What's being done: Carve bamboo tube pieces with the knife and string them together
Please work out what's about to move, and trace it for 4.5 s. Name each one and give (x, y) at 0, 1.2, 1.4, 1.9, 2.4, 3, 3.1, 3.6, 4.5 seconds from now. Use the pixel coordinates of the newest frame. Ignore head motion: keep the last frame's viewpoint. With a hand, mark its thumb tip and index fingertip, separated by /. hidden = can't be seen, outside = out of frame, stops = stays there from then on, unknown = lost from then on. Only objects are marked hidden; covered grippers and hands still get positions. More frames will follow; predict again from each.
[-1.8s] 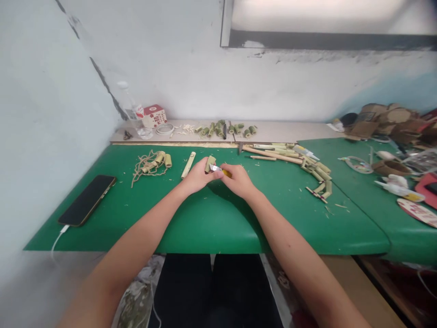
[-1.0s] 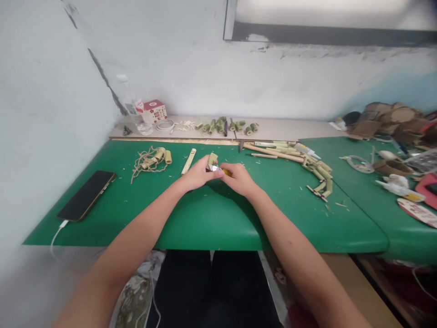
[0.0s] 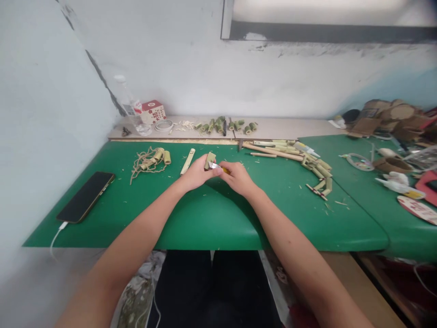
yellow-handled utility knife: (221, 168) (221, 169) (221, 166) (220, 166) (220, 166) (220, 166) (221, 164) (227, 159) (228, 158)
left hand: (227, 172)/(215, 165) (225, 171)/(215, 166) (225, 168)/(214, 166) (226, 169)/(215, 161) (225, 170)/(215, 161) (226, 169)/(213, 164) (225, 167)/(212, 165) (221, 158)/(213, 164) (217, 164)/(215, 157)
right hand: (215, 170)/(222, 177) (213, 170)/(222, 177) (215, 167)/(223, 174) (215, 168)/(221, 175) (215, 169)/(220, 176) (216, 168)/(222, 174) (216, 167)/(223, 173) (219, 158)/(226, 168) (220, 156)/(222, 156)

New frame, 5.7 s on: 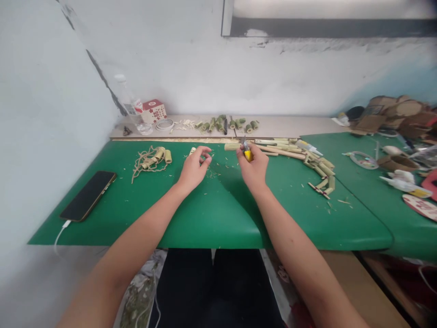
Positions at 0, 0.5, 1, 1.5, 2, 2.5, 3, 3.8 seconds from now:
short green bamboo tube: (232, 147) (227, 150) (225, 152) (223, 153) (219, 157) (219, 156) (212, 150) (215, 150)
yellow-handled utility knife: (247, 152) (241, 154) (239, 156) (237, 157) (234, 158) (236, 157) (234, 159) (224, 162)
left hand: (209, 159)/(211, 153) (203, 159)/(208, 148) (200, 155)/(202, 137) (202, 154)/(200, 140) (216, 159)/(216, 154) (217, 161)/(217, 159) (211, 154)/(208, 152) (210, 150)/(213, 158)
right hand: (238, 150)/(239, 152) (232, 153)/(233, 154) (229, 155)/(231, 156) (228, 155)/(229, 157) (225, 158)/(225, 161) (226, 157)/(226, 159) (224, 159)/(225, 158) (216, 162)/(220, 168)

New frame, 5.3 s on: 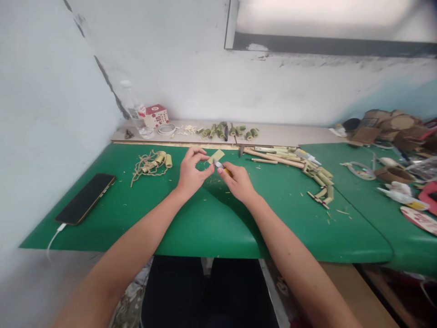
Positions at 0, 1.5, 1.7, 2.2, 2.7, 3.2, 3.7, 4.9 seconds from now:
yellow-handled utility knife: (223, 169) (223, 169) (223, 167) (223, 166) (224, 167) (227, 164) (222, 167) (230, 162)
right hand: (217, 169)/(220, 176) (216, 169)/(221, 177) (219, 167)/(224, 175) (219, 166)/(224, 176) (219, 167)/(225, 176) (222, 164)/(226, 174) (218, 168)/(224, 178) (225, 162)/(222, 167)

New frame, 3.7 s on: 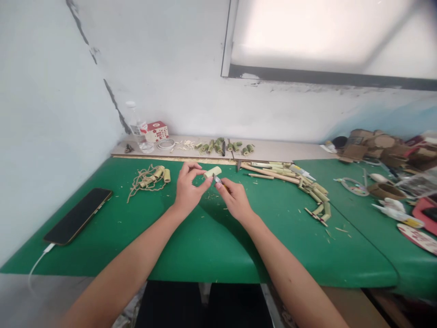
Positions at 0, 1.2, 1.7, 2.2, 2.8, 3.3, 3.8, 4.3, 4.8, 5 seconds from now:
yellow-handled utility knife: (220, 183) (228, 178) (225, 180) (222, 184) (220, 184) (219, 185) (222, 182) (237, 171) (221, 182) (221, 182)
right hand: (216, 184)/(222, 194) (222, 178)/(220, 182) (219, 180)/(216, 174) (216, 184)/(213, 171) (215, 184)/(216, 189) (215, 185)/(216, 190) (217, 182)/(218, 187) (235, 171)/(234, 180) (217, 182)/(218, 189) (216, 182)/(217, 188)

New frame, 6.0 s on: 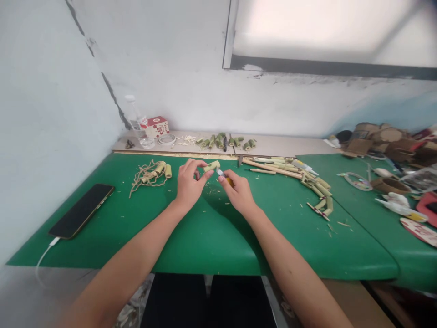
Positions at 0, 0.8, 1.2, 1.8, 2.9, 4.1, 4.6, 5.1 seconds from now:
short green bamboo tube: (212, 167) (208, 168) (208, 168) (208, 169) (209, 171) (203, 167) (204, 167) (203, 171)
left hand: (210, 170)/(207, 168) (207, 172)/(206, 172) (207, 173)/(205, 171) (207, 176)/(204, 167) (211, 172)/(203, 164) (202, 172)/(202, 160) (207, 171)/(199, 157) (210, 171)/(199, 159)

